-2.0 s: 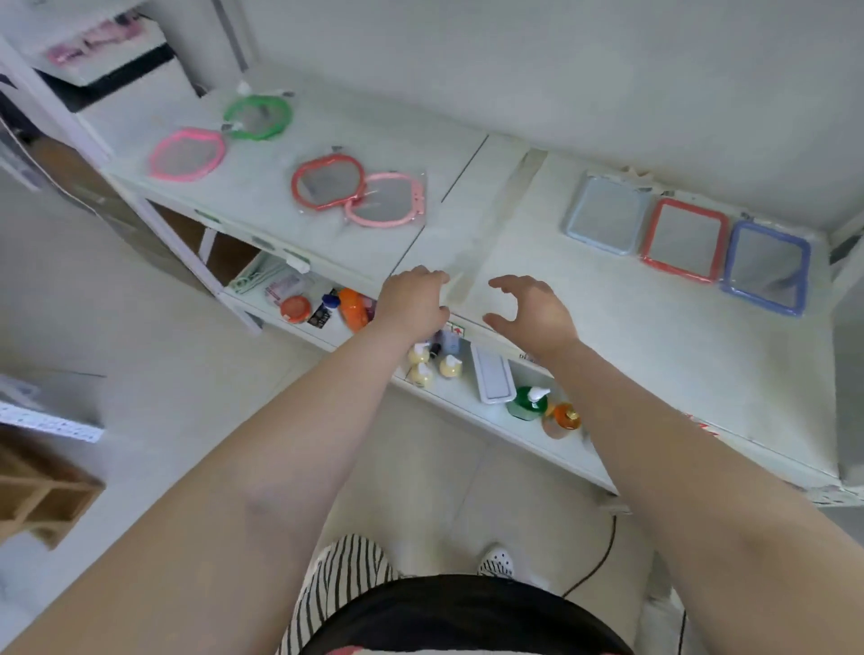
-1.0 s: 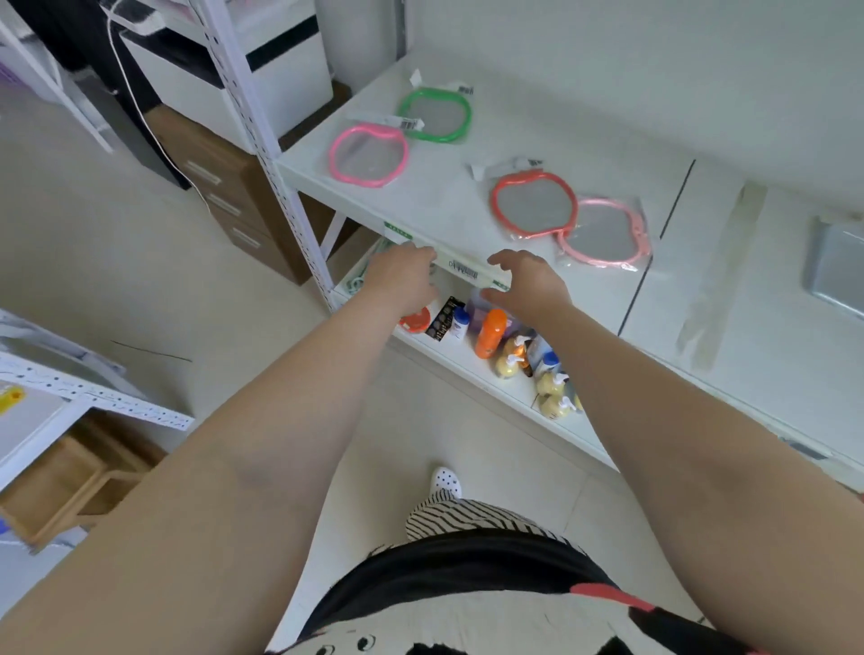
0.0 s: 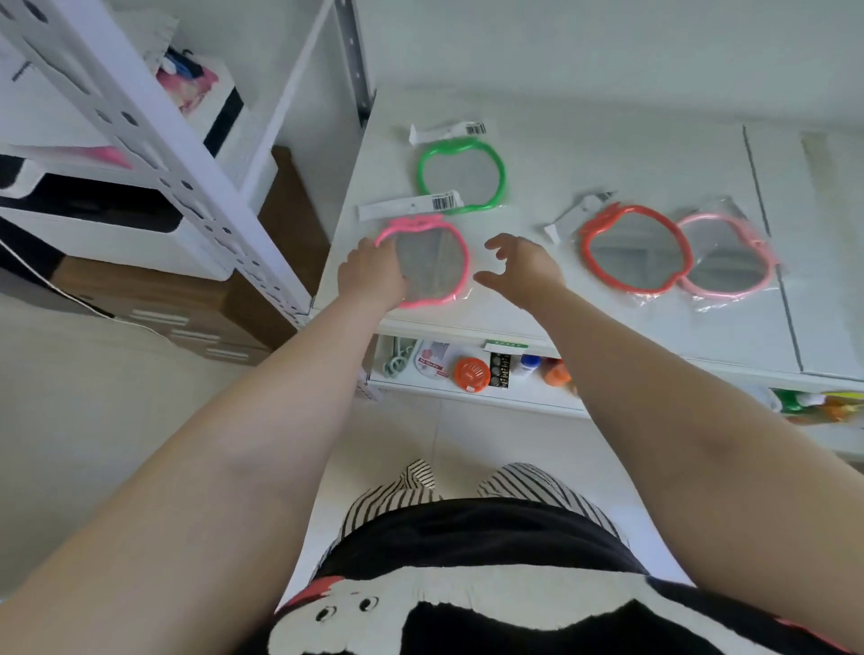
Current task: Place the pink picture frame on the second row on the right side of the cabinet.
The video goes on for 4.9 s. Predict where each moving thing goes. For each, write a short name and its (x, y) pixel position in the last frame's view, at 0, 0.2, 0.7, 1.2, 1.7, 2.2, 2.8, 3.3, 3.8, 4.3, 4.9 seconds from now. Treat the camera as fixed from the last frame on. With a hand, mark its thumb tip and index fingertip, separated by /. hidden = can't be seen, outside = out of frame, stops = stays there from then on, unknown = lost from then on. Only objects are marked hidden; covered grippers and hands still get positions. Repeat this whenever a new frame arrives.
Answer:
hot pink apple-shaped frame: (425, 261) (421, 262) (433, 258) (586, 276) (829, 458) outside outside outside outside outside outside
left hand: (398, 273)/(387, 244) (393, 285)/(365, 265) (397, 284)/(397, 269) (531, 299)/(538, 263) (778, 457)/(780, 425) outside outside outside outside outside outside
right hand: (477, 273)/(489, 244) (460, 274)/(481, 252) (470, 283)/(477, 284) (613, 320)/(622, 317) outside outside outside outside outside outside outside

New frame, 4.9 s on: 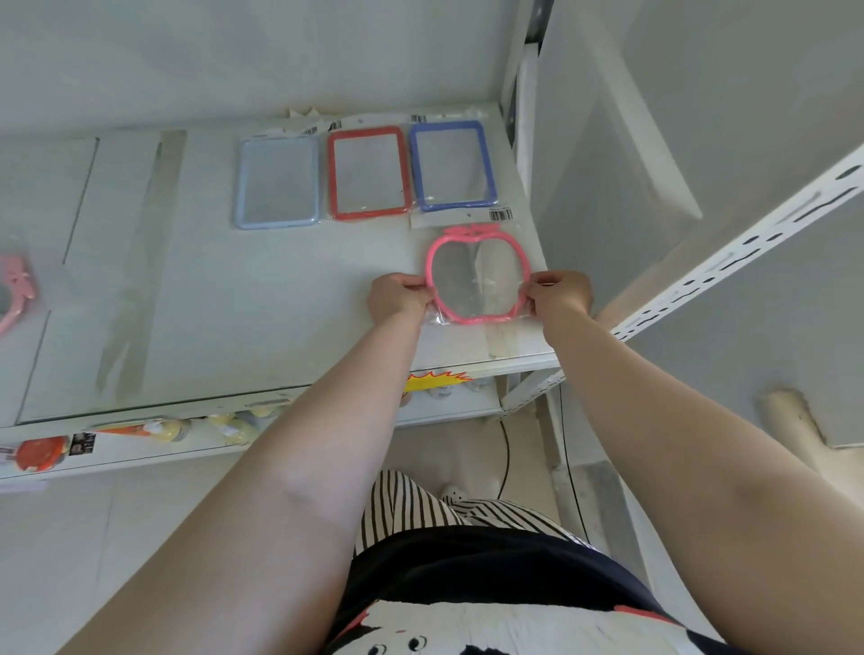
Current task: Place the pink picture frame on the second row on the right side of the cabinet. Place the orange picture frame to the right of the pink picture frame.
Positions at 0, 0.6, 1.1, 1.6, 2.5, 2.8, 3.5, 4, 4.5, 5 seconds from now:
left hand: (438, 295)/(429, 284) (439, 292)/(431, 285) (435, 289)/(429, 282) (407, 286)/(387, 272) outside outside outside outside outside outside
right hand: (525, 292)/(525, 286) (527, 285)/(527, 279) (523, 284)/(526, 279) (512, 272)/(528, 254) (12, 511)/outside outside outside outside outside outside

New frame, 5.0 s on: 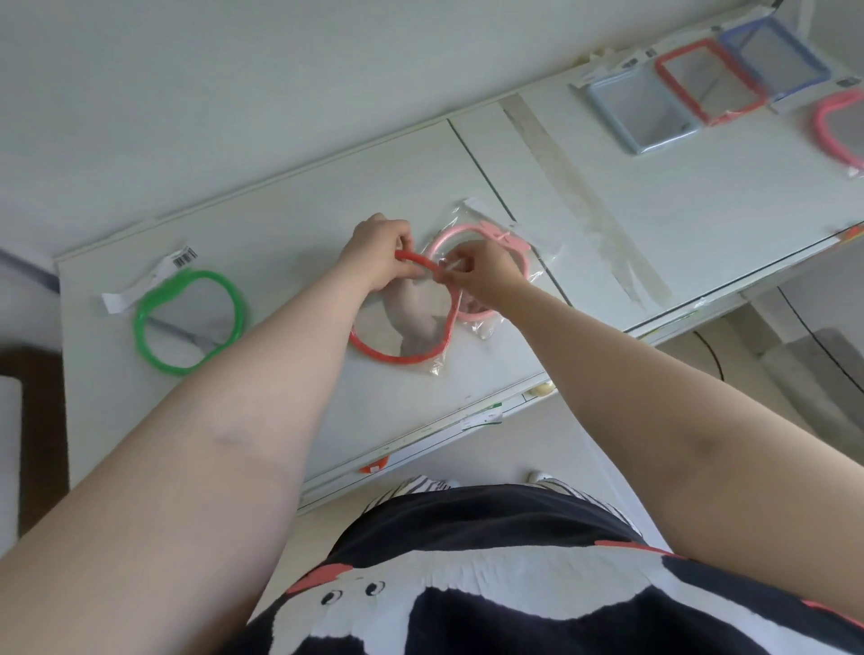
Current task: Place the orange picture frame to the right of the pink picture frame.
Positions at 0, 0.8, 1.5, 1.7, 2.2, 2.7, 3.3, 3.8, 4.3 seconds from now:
orange-red apple-shaped frame: (405, 309) (576, 213) outside outside outside (855, 152) (814, 152) (789, 165) (779, 167)
left hand: (426, 275)/(408, 257) (538, 233)/(526, 234) (845, 273)/(814, 268) (858, 252)/(826, 250) (834, 196)/(833, 187) (815, 178)/(824, 170) (793, 174)/(786, 173) (762, 179)/(753, 180) (769, 180)/(745, 188)
right hand: (435, 278)/(447, 274) (626, 234)/(642, 245) outside outside outside outside (853, 140)/outside (849, 118)/(852, 114) (824, 78)/(835, 94)

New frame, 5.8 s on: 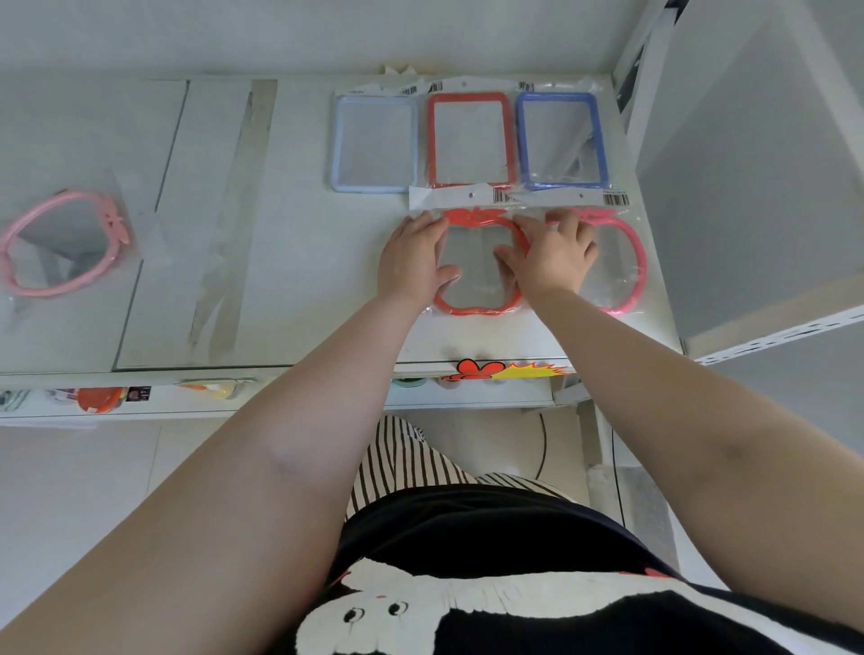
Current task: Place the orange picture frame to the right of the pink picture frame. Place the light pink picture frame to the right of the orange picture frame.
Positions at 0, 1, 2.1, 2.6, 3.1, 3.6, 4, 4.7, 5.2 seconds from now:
light pink apple-shaped frame: (59, 243) (59, 243) (59, 243) (57, 242) (42, 274) (163, 443) (234, 478) (345, 339) (340, 270)
left hand: (457, 266)/(441, 214) (175, 312)/(170, 269) outside outside/(12, 221) outside (84, 410)/(94, 414) (144, 469)/(170, 449) (273, 341)/(276, 334) (282, 287)/(285, 277)
right hand: (502, 245)/(520, 218) (267, 299)/(281, 277) (15, 292)/(45, 292) (22, 281)/(22, 298) (13, 332)/(21, 332) (148, 520)/(171, 511) (245, 561)/(266, 542) (384, 388)/(404, 363) (384, 288)/(398, 272)

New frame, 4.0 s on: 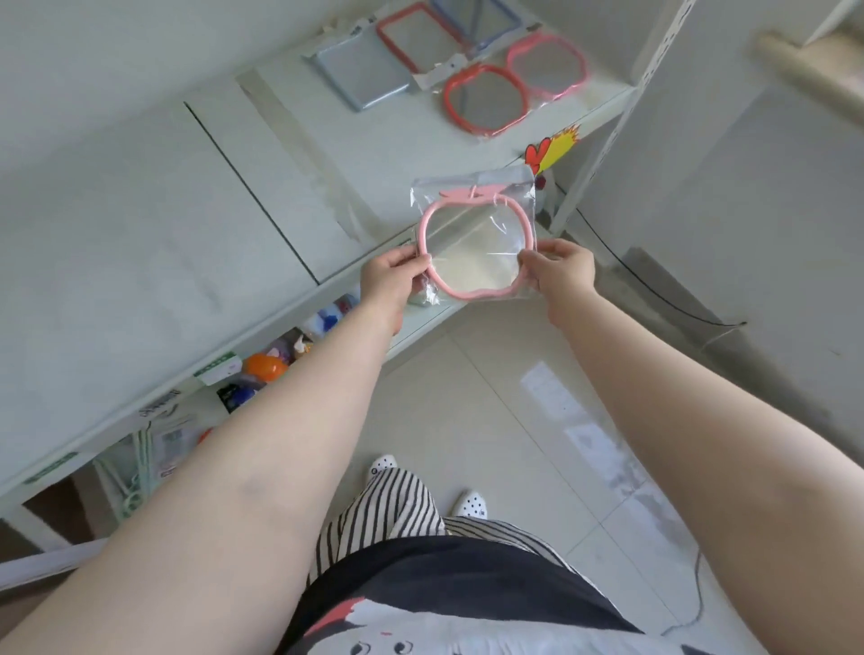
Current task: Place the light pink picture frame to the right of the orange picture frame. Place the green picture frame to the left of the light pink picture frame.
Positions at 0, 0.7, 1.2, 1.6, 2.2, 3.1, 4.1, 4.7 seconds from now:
light pink apple-shaped frame: (475, 244) (464, 158) (419, 138) stops
left hand: (428, 259)/(428, 250) (427, 177)/(425, 174) (395, 161)/(387, 162) (393, 158)/(387, 154) (392, 164)/(386, 160) (380, 153)/(358, 158) (174, 457)/(151, 426) (17, 516)/outside
right hand: (524, 260)/(524, 251) (512, 159)/(509, 146) (459, 124)/(457, 115) (459, 124)/(453, 117) (458, 126)/(452, 114) (451, 117)/(448, 107) (259, 348)/(233, 327) (108, 416)/(78, 399)

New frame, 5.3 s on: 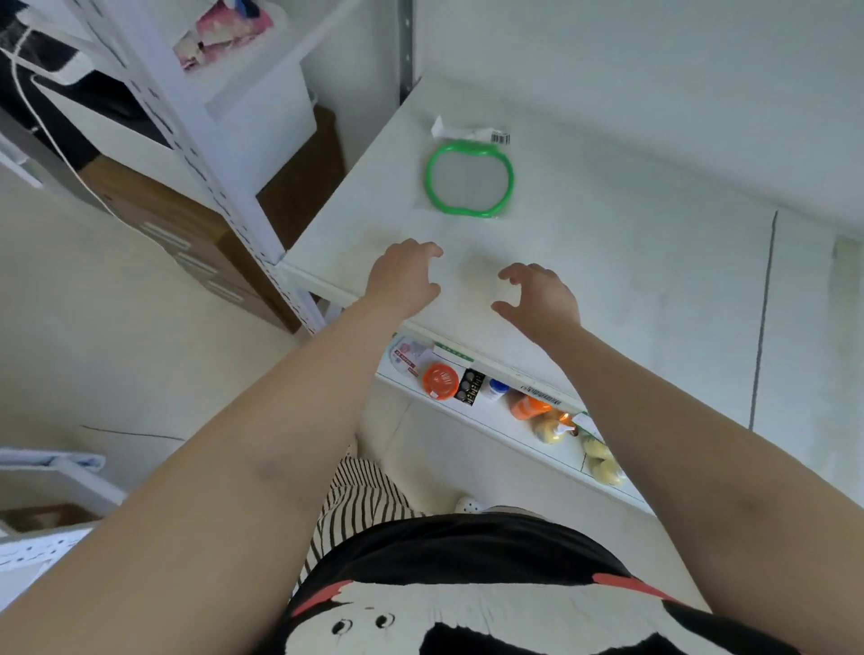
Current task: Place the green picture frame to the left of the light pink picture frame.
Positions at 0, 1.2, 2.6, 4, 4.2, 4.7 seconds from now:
green apple-shaped frame: (470, 180) (477, 186) (598, 457) (845, 449) (829, 416) (812, 405)
left hand: (434, 281)/(436, 245) (437, 182)/(426, 184) (538, 438)/(544, 428) (840, 451)/(855, 447) (837, 430)/(830, 415) (829, 411)/(823, 396)
right hand: (497, 301)/(502, 273) (489, 195)/(519, 185) (622, 535)/(628, 538) outside outside outside

